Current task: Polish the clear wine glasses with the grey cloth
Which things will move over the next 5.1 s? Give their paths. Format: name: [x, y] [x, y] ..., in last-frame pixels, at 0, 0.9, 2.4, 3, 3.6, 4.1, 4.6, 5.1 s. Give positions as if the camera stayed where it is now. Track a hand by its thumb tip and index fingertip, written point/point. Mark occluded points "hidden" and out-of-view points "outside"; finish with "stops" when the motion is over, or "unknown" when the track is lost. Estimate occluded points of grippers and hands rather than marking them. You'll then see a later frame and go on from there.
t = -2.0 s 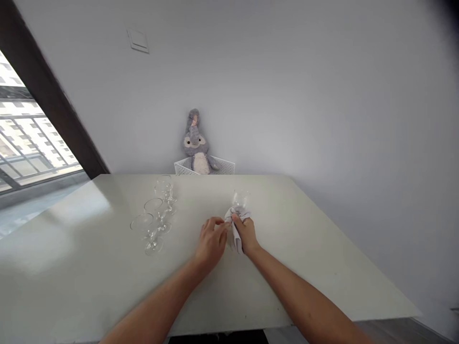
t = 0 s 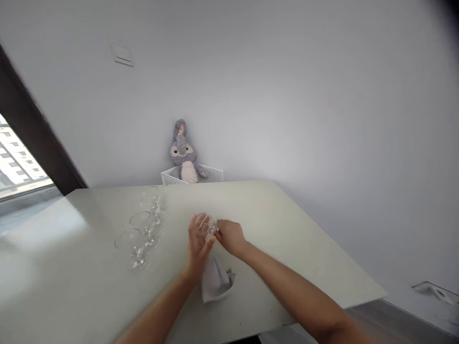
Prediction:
grey cloth: [216, 281] [216, 281] hidden [217, 252] [220, 253] [224, 251] [218, 258] [217, 248]
clear wine glass: [207, 226] [260, 190] stops
clear wine glass: [132, 247] [132, 247] [160, 247] [206, 228] [212, 229] [212, 231] [212, 233] [211, 236]
left hand: [213, 237]/[198, 217] [215, 235]/[213, 222] [152, 248]/[159, 252] [203, 221]/[203, 221] [217, 235]/[216, 222] [218, 237]/[218, 223] [212, 230]/[212, 218] [214, 233]/[217, 226]
right hand: [215, 227]/[217, 227] [258, 194]/[261, 194] unknown

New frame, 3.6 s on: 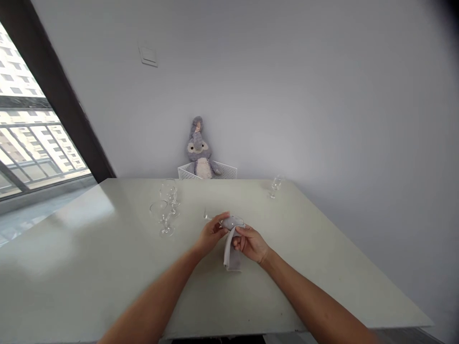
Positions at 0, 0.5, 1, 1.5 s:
right hand: [235, 228]/[230, 229] [237, 223]/[229, 231] [230, 236]/[226, 237] [227, 239]/[229, 243]

